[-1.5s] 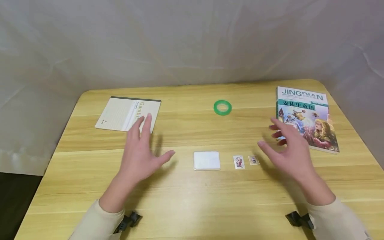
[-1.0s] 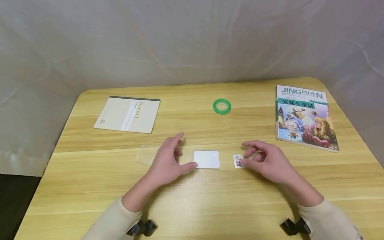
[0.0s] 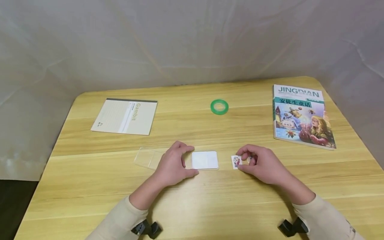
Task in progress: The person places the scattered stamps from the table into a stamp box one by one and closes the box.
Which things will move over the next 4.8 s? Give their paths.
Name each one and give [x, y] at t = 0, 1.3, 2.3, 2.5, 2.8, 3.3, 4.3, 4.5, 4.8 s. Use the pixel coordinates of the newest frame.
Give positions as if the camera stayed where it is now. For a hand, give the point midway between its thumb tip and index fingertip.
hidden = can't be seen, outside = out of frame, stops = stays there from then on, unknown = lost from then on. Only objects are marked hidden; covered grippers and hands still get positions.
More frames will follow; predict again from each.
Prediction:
white stamp with red picture: [236, 162] [236, 162] [212, 156] [207, 157] [203, 157] [201, 156] stops
right hand: [239, 162] [238, 161] [214, 155] [210, 156] [206, 156] [203, 156] stops

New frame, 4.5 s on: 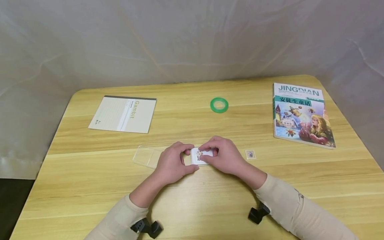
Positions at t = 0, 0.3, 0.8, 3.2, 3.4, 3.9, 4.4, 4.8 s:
small tan stamp: [250, 155] [250, 155] [250, 155] [250, 155] [250, 156] [249, 155] [241, 154] [228, 153]
right hand: [201, 154] [201, 154] [204, 153] [251, 155] [251, 155] [251, 155] [242, 153] [231, 153]

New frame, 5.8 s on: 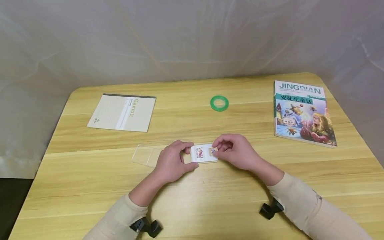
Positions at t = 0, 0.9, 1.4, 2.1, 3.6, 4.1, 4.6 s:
left hand: [197, 155] [197, 156] [197, 155] [197, 156] [170, 151] [153, 158] [153, 161]

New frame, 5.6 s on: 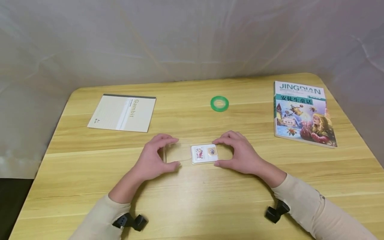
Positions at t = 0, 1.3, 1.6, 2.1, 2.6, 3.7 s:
clear plastic box lid: [178, 152] [202, 153] stops
left hand: [180, 153] [206, 154] [207, 154] [207, 154] [199, 156] [198, 156]

